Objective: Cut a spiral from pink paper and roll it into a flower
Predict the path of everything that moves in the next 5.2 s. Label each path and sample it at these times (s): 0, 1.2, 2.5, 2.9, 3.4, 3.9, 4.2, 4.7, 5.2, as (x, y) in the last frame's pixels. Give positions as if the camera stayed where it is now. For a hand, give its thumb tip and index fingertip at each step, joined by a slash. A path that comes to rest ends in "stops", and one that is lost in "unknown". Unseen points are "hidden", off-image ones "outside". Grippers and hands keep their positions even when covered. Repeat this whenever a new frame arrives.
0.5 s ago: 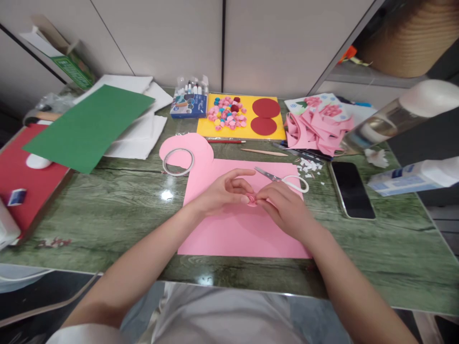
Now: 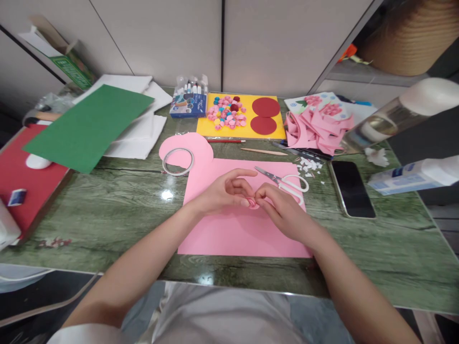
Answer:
small pink paper flower: (253, 203) (251, 199) (251, 212) (251, 210) (252, 209) (253, 213) (254, 215) (255, 217) (257, 201)
left hand: (250, 206)/(258, 176) (249, 202)/(255, 174) (246, 214)/(258, 188) (246, 211)/(257, 184) (250, 215)/(261, 188) (251, 219)/(262, 193) (251, 220)/(263, 194) (252, 223)/(264, 197) (254, 204)/(258, 176)
right hand: (260, 200)/(258, 206) (258, 197)/(257, 201) (257, 203)/(255, 210) (256, 204)/(255, 210) (258, 202)/(255, 208) (257, 204)/(257, 213) (256, 207)/(254, 216) (253, 207)/(246, 215) (316, 167)/(313, 160)

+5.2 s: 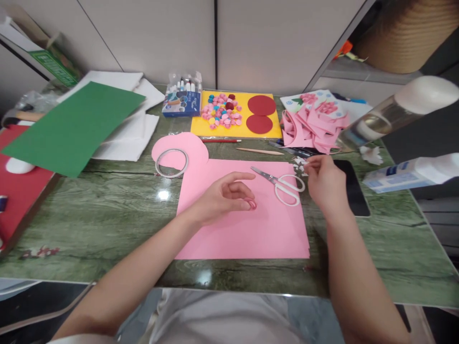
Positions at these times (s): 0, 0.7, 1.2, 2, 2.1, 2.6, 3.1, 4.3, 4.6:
small pink paper flower: (252, 204) (250, 193) (252, 194) (250, 189) (249, 189) (250, 191) (253, 192) stops
left hand: (249, 208)/(253, 179) (248, 201)/(256, 174) (248, 203)/(252, 171) (248, 198)/(241, 171) (247, 197)/(241, 170) (245, 198)/(257, 178) (246, 204)/(250, 174) (244, 202)/(250, 175) (242, 190)/(240, 165)
right hand: (312, 167)/(309, 160) (258, 202)/(253, 192) (257, 199)/(254, 193) (251, 194)/(251, 188) (250, 193)/(249, 188) (253, 196)/(253, 191) (256, 195)/(256, 192) stops

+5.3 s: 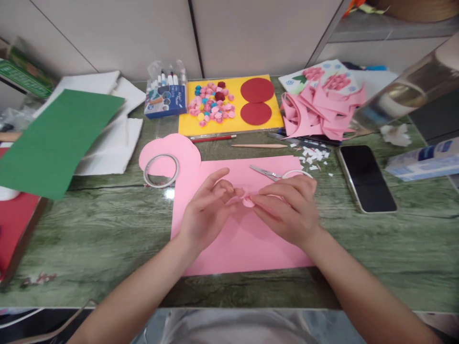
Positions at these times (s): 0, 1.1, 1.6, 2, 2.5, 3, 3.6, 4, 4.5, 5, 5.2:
left hand: (225, 189)/(227, 171) (220, 185)/(224, 170) (221, 184)/(222, 171) (239, 196)/(233, 181) (248, 206)/(243, 186) (250, 208)/(244, 185) (250, 215)/(245, 185) (255, 217)/(251, 199) (251, 219)/(252, 204) (251, 211)/(248, 203) (249, 209)/(245, 202)
right hand: (253, 201)/(255, 200) (250, 202)/(253, 203) (250, 202)/(252, 202) (256, 200)/(254, 201) (259, 202)/(256, 203) (258, 204)/(253, 201) (263, 205)/(260, 201) (259, 206)/(256, 203) (255, 210)/(259, 207) stops

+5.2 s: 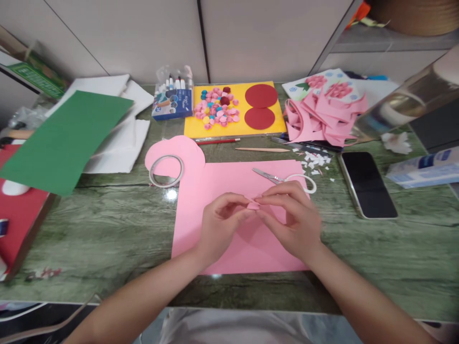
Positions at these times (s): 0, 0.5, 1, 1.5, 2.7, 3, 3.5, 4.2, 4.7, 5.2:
small pink paper flower: (253, 204) (252, 205) (253, 205) (252, 203) (251, 197) (250, 195) (255, 194) (252, 202) (254, 207) (257, 210)
left hand: (253, 211)/(249, 203) (251, 209)/(248, 204) (251, 211)/(250, 205) (251, 209)/(250, 203) (251, 205)/(250, 197) (249, 202)/(250, 196) (247, 203)/(252, 196) (241, 211)/(248, 206) (244, 211)/(252, 209) (248, 217)/(257, 214)
right hand: (257, 209)/(255, 203) (260, 208)/(254, 203) (262, 206)/(259, 207) (261, 206)/(257, 204) (252, 205)/(253, 198) (250, 202)/(252, 197) (258, 200)/(259, 195) (257, 208)/(254, 205) (262, 212)/(257, 210) (263, 216)/(258, 213)

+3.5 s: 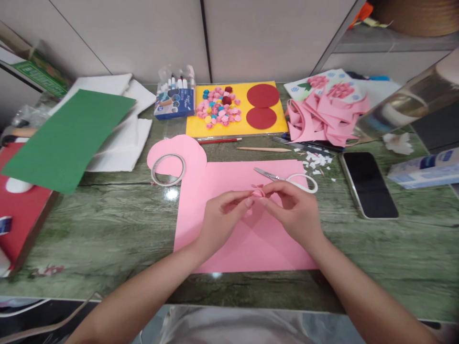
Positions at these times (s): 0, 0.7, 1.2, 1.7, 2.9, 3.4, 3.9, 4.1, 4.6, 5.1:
small pink paper flower: (257, 193) (254, 201) (256, 205) (259, 209) (254, 206) (258, 209) (254, 205) stops
left hand: (249, 202)/(254, 195) (242, 209)/(250, 205) (246, 210)/(254, 208) (250, 216)/(260, 213) (247, 211)/(256, 206) (251, 215)/(258, 208) (246, 209)/(255, 204) (245, 210)/(257, 205) (252, 214)/(254, 192) (253, 203)/(258, 202)
right hand: (260, 199)/(261, 194) (259, 207)/(256, 204) (263, 211)/(259, 208) (265, 215)/(260, 212) (261, 210)/(257, 207) (265, 209)/(263, 206) (260, 206)/(260, 202) (263, 205)/(259, 203) (271, 209)/(265, 207) (269, 213)/(261, 213)

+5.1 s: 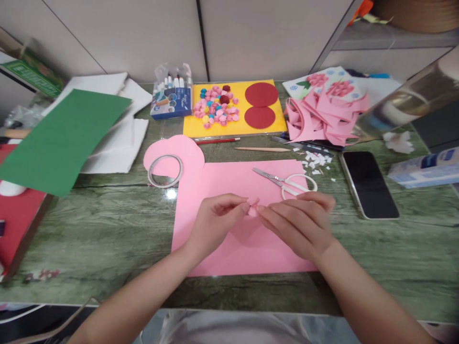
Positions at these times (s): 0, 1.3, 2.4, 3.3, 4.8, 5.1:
small pink paper flower: (252, 207) (251, 210) (251, 208) (249, 205) (233, 200) (233, 197)
left hand: (251, 205)/(256, 204) (248, 208)/(253, 210) (243, 212)/(253, 209) (253, 207)/(250, 214) (236, 197)/(237, 196) (237, 197)/(239, 192)
right hand: (268, 216)/(259, 216) (268, 217)/(256, 216) (253, 212)/(252, 204) (252, 206)/(261, 219) unknown

